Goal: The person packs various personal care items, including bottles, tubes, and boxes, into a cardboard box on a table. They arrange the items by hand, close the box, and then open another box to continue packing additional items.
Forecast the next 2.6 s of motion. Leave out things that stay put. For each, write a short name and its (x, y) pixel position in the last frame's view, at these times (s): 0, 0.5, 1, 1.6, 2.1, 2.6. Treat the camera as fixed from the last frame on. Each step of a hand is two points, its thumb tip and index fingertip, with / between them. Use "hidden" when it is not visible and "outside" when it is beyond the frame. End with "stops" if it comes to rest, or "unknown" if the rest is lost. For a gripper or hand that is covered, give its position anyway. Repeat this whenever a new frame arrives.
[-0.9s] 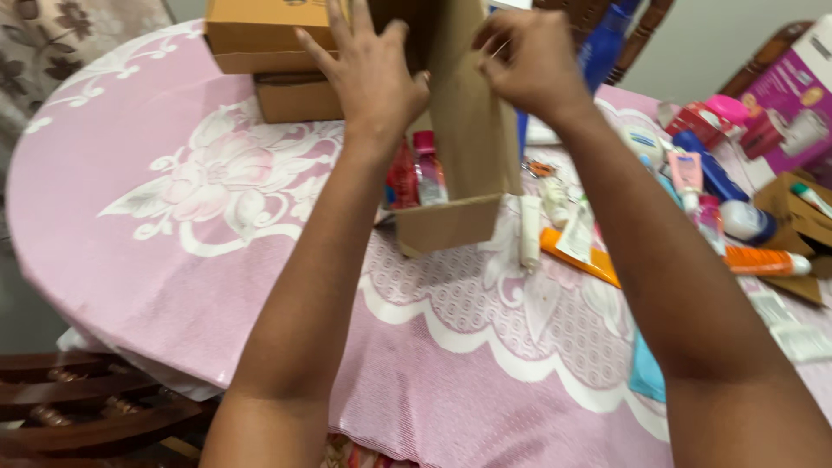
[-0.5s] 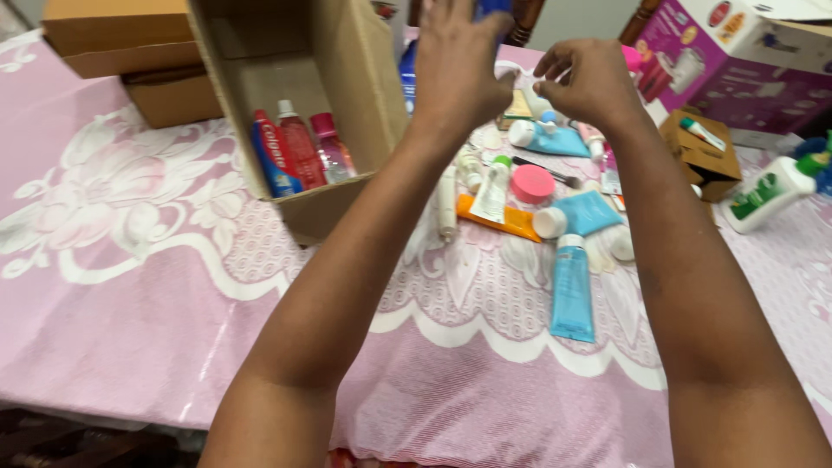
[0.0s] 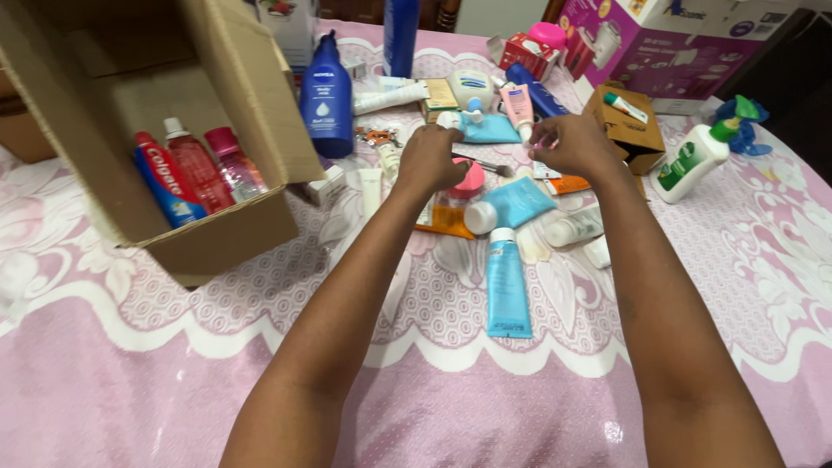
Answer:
clear bottle with magenta cap: (543, 156) (549, 152) (561, 144) (480, 152) (486, 158) (484, 161)
orange tube with white cap: (569, 185) (569, 185) (569, 185) (569, 185) (578, 171) (564, 164)
left hand: (469, 167)/(461, 139) (513, 199)/(498, 165) (511, 202)/(497, 164) (482, 150)/(475, 140) (488, 158)/(475, 137) (486, 159)/(471, 136)
right hand: (533, 156)/(537, 141) (550, 178)/(559, 160) (570, 160)/(577, 150) (510, 174)/(512, 157) (554, 182)/(569, 167) (571, 178)/(572, 152)

